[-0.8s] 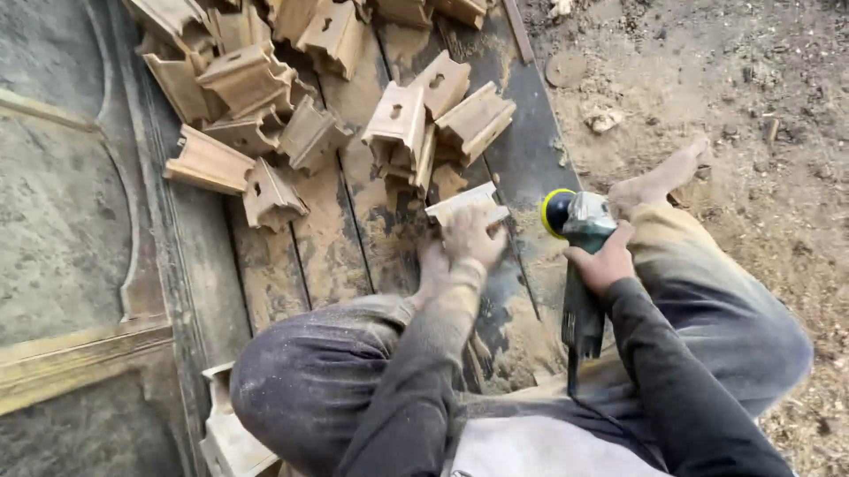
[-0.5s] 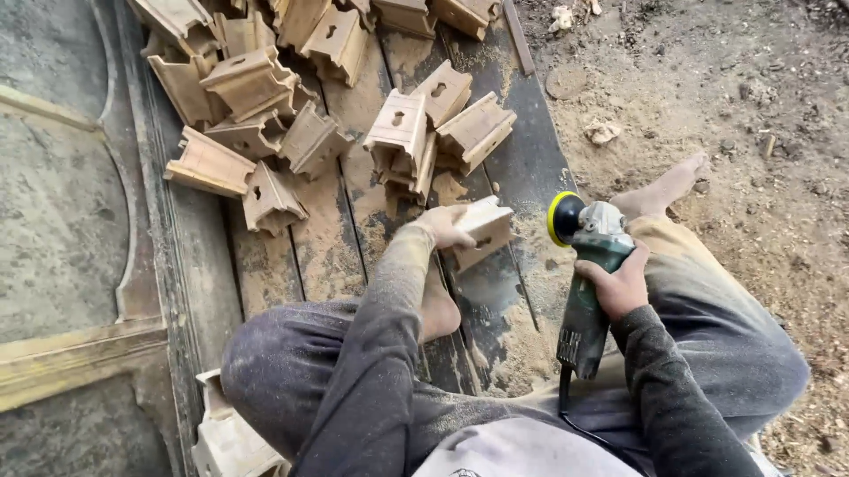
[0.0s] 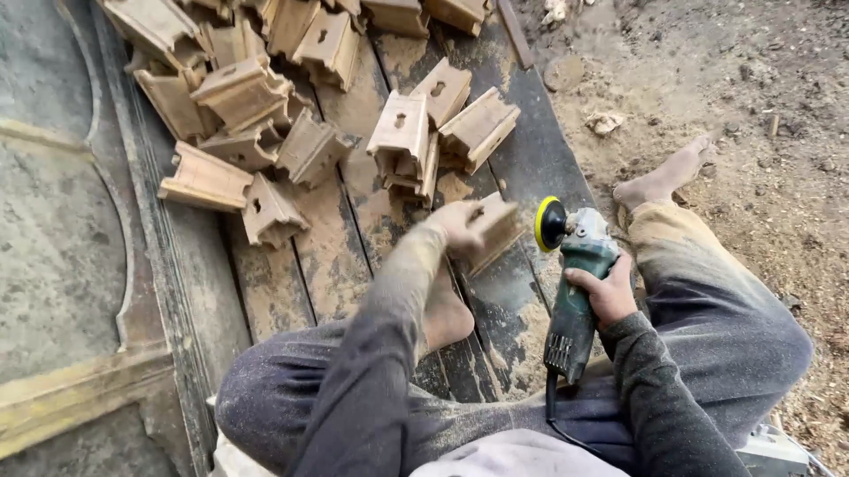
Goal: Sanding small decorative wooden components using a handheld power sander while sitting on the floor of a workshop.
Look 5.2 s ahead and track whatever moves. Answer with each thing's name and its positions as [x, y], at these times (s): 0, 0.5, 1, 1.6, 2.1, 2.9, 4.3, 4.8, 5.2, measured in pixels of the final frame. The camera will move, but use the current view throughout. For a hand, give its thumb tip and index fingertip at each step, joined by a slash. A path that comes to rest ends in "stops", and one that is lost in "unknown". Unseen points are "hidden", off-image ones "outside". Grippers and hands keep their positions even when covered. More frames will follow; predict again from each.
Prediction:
green angle grinder with yellow sanding disc: [581, 276] [519, 248] [525, 251] [526, 255] [515, 256] [523, 254] [506, 246] [518, 264] [513, 273]
carved wooden block with keyhole slot: [488, 231] [468, 225] [476, 224] stops
left hand: [484, 247]/[487, 205] [479, 228]/[463, 232] [538, 223]/[510, 242] [544, 224]/[511, 245] [529, 224]/[505, 245] [538, 226]/[513, 246] [514, 214]/[494, 236] [527, 237]/[513, 250] [526, 245]/[514, 257]
right hand: [562, 266]/[605, 246] [501, 255]/[530, 209] [499, 254]/[530, 222] [505, 250]/[528, 225] [495, 256]/[523, 222] [501, 260]/[529, 225] [484, 246]/[505, 214] [495, 267]/[520, 234] [494, 277]/[517, 237]

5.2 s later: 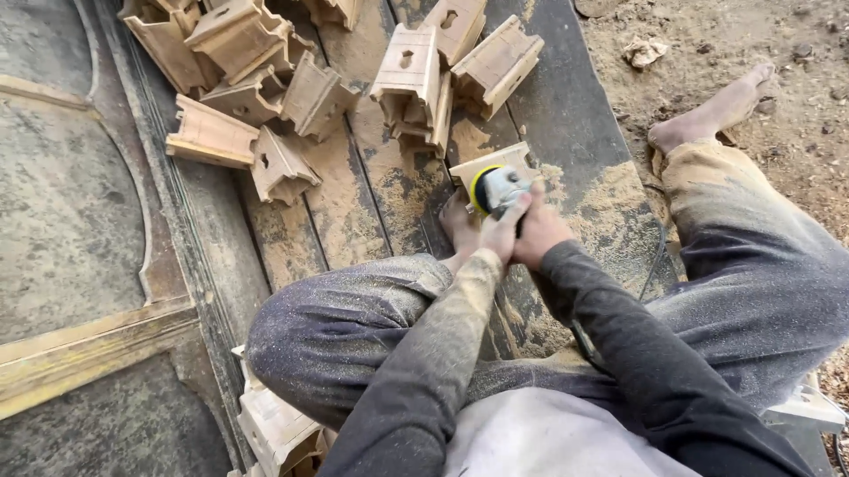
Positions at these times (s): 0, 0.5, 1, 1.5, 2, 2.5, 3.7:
green angle grinder with yellow sanding disc: [525, 228] [508, 238] [530, 241] [551, 239] [574, 231] [618, 226] [656, 211]
carved wooden block with keyhole slot: [492, 175] [492, 175] [492, 175] [492, 175] [492, 175] [495, 180] [577, 62]
left hand: [538, 197]/[527, 211] [529, 198]/[520, 208] [555, 207]/[544, 219] [582, 207]/[564, 216] [554, 199]/[531, 200] [494, 187]/[494, 155] [585, 67]/[551, 43]
right hand: [505, 233]/[530, 189] [498, 243]/[519, 197] [519, 250]/[542, 199] [534, 244]/[563, 197] [554, 232]/[588, 195] [600, 225]/[653, 196] [640, 204]/[703, 178]

